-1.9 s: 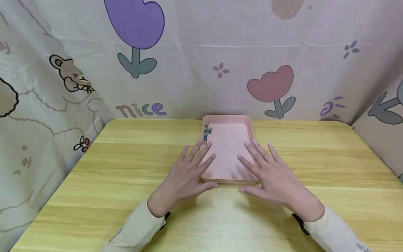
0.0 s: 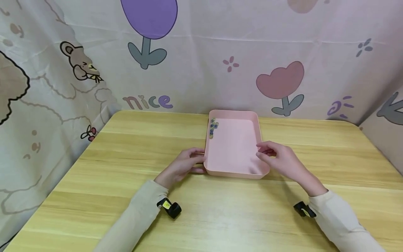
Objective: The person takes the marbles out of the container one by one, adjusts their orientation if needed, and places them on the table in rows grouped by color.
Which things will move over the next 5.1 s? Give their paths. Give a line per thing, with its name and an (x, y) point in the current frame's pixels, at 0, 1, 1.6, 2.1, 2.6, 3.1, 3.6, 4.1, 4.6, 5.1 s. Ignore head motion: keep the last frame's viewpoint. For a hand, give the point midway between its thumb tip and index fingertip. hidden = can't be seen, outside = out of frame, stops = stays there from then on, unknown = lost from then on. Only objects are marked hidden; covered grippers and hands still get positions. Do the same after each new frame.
yellow glass marble: (211, 137) (211, 137) (211, 137) (211, 137) (211, 137) (213, 134) (215, 132) (217, 130) (217, 123) (221, 118)
right hand: (255, 152) (240, 134) (221, 130) (213, 134) (210, 139) (212, 137) (211, 139) (217, 134) (217, 125) (217, 119)

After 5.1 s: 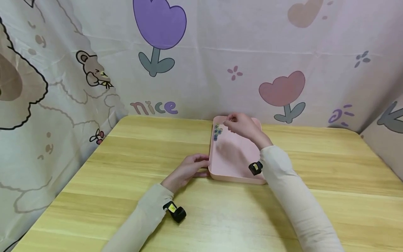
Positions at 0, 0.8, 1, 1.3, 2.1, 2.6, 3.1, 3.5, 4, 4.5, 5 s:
yellow glass marble: (225, 123) (229, 131) (231, 132) (235, 131) (236, 138) (237, 147) (230, 155) (224, 162) (219, 175) (216, 184) (214, 192)
right hand: (222, 124) (227, 133) (229, 134) (233, 134) (234, 140) (235, 150) (229, 157) (222, 165) (217, 178) (215, 188) (213, 196)

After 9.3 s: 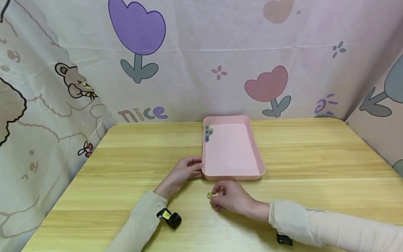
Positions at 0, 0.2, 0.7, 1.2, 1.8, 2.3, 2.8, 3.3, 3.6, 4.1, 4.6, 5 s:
right hand: (207, 200) (208, 200) (209, 201) (213, 203) (220, 202) (221, 170) (223, 144) (214, 130) (210, 130) (206, 135) stops

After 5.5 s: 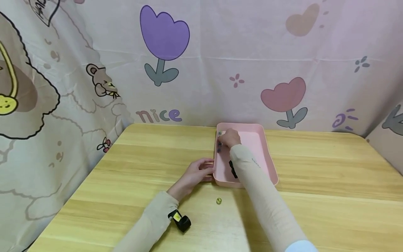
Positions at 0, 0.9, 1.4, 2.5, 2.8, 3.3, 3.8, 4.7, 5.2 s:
yellow-green glass marble: hidden (221, 135) (224, 130) (229, 144) (228, 150) (232, 163) (233, 175) (232, 198) (232, 197)
right hand: (219, 141) (219, 137) (220, 133) (224, 146) (225, 152) (229, 166) (230, 178) (227, 201) (227, 200)

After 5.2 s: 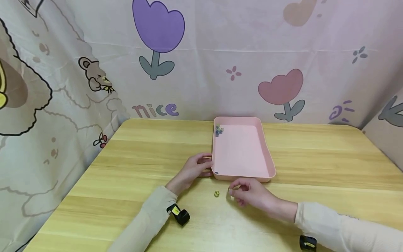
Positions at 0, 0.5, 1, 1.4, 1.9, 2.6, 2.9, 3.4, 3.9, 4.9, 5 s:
right hand: (225, 194) (222, 195) (223, 197) (222, 198) (221, 197) (231, 199) (232, 200) (234, 179) (231, 160) (222, 118) (222, 118)

